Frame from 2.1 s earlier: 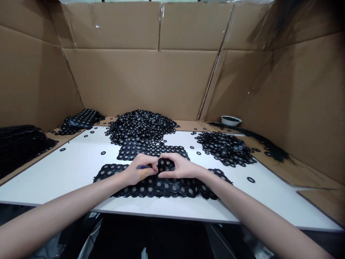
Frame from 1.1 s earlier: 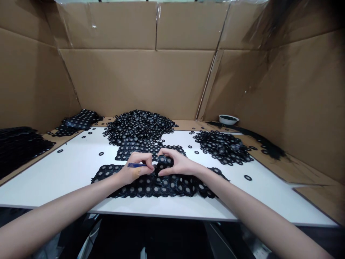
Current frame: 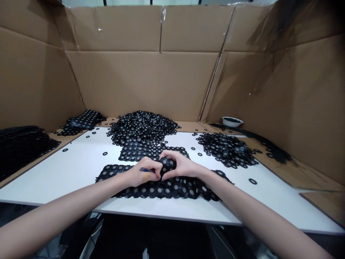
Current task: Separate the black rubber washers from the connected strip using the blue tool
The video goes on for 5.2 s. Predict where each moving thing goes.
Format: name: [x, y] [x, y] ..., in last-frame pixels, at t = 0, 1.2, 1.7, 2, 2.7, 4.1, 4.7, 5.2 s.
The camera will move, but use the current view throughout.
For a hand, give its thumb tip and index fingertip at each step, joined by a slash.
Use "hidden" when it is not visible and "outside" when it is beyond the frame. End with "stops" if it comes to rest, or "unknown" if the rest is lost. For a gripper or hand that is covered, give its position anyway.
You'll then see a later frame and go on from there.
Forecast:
blue pen-like tool: [147, 170] [143, 166] [144, 167] [146, 169] [137, 156] [114, 135] [115, 138] [116, 140]
black rubber washer sheet: [190, 182] [193, 182] [193, 182] [193, 182] [196, 183] [154, 149] [155, 146] [158, 147]
left hand: [160, 178]/[156, 181] [159, 176]/[154, 177] [159, 178]/[154, 180] [160, 180]/[156, 183] [154, 148]/[155, 155] [128, 132]/[119, 141] [127, 136]/[119, 145] [127, 138]/[119, 146]
right hand: [162, 179]/[161, 162] [164, 179]/[163, 163] [164, 181]/[162, 165] [164, 180]/[162, 164] [162, 179]/[161, 162] [171, 159]/[168, 146] [178, 147]/[176, 143] [175, 147]/[177, 145]

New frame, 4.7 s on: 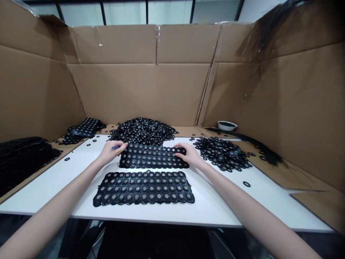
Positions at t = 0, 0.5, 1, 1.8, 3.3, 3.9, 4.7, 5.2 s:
blue pen-like tool: [116, 147] [117, 148] [114, 146] [154, 157] [167, 174] stops
left hand: [127, 144]/[120, 153] [127, 146]/[120, 154] [125, 143]/[120, 152] [176, 159]/[174, 161] [177, 176]/[176, 181] stops
right hand: [176, 153]/[174, 148] [174, 153]/[175, 151] [180, 186]/[173, 171] [180, 180]/[176, 172] [185, 176]/[178, 170] [184, 179]/[180, 170] [184, 180]/[179, 170] [183, 179]/[178, 168]

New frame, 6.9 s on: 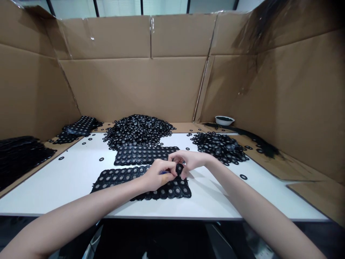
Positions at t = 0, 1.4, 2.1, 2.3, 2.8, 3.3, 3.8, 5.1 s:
blue pen-like tool: [164, 172] [163, 171] [163, 173] [165, 174] [167, 179] [164, 172] [158, 169] [161, 173]
left hand: [175, 175]/[173, 180] [176, 176]/[173, 179] [176, 181]/[174, 183] [176, 182]/[174, 185] [178, 184]/[176, 188] [174, 174]/[173, 178] [173, 174]/[170, 176] [177, 182]/[174, 183]
right hand: [183, 181]/[173, 168] [186, 186]/[169, 168] [186, 187]/[168, 171] [186, 188]/[170, 171] [186, 188]/[167, 169] [185, 184]/[166, 159] [186, 185]/[167, 164] [187, 187]/[167, 164]

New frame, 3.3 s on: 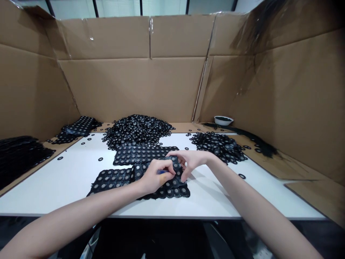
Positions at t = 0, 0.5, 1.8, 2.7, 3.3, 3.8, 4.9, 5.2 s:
blue pen-like tool: [163, 171] [157, 168] [160, 172] [156, 162] [159, 166] [160, 167] [152, 170] [155, 171]
left hand: [173, 173]/[172, 177] [172, 174]/[169, 175] [175, 181]/[173, 183] [166, 167]/[165, 169] [166, 169]/[168, 173] [166, 169]/[168, 172] [166, 172]/[163, 176] [167, 175]/[166, 178]
right hand: [184, 183]/[165, 159] [185, 185]/[166, 163] [186, 187]/[166, 164] [171, 172]/[173, 167] [172, 172]/[172, 169] [172, 171]/[174, 170] [171, 176]/[169, 171] [173, 175]/[169, 170]

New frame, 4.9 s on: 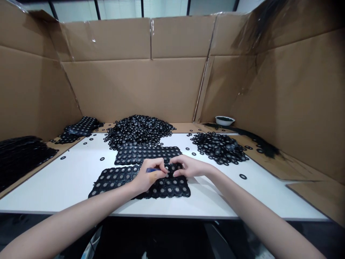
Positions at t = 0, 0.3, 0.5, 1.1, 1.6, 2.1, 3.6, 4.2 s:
blue pen-like tool: [153, 170] [156, 171] [156, 174] [157, 172] [154, 172] [156, 178] [154, 177] [151, 179]
left hand: [167, 172]/[164, 175] [168, 174]/[167, 178] [169, 176]/[167, 181] [170, 175]/[168, 179] [168, 177]/[166, 180] [171, 182]/[167, 188] [170, 179]/[168, 184] [169, 182]/[163, 187]
right hand: [172, 176]/[170, 170] [174, 175]/[170, 170] [176, 175]/[171, 174] [177, 186]/[173, 173] [176, 186]/[172, 171] [177, 188]/[173, 171] [178, 187]/[168, 163] [181, 191]/[172, 171]

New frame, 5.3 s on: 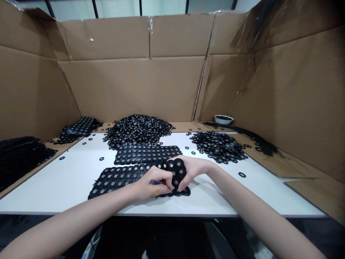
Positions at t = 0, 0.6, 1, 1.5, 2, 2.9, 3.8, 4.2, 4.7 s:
blue pen-like tool: [156, 182] [159, 184] [159, 183] [159, 183] [160, 182] [160, 181] [159, 180] [147, 164] [151, 164]
left hand: [174, 190]/[170, 194] [176, 190]/[173, 195] [175, 191]/[182, 190] [176, 190]/[180, 191] [175, 190]/[179, 190] [174, 191]/[180, 191] [174, 191]/[176, 191] [164, 171]/[161, 170] [162, 166]/[162, 168]
right hand: [183, 193]/[172, 176] [183, 193]/[173, 181] [182, 192]/[171, 184] [181, 191]/[171, 181] [181, 191]/[172, 183] [182, 193]/[172, 183] [179, 188]/[176, 181] [180, 187]/[176, 175] [168, 170]/[168, 167]

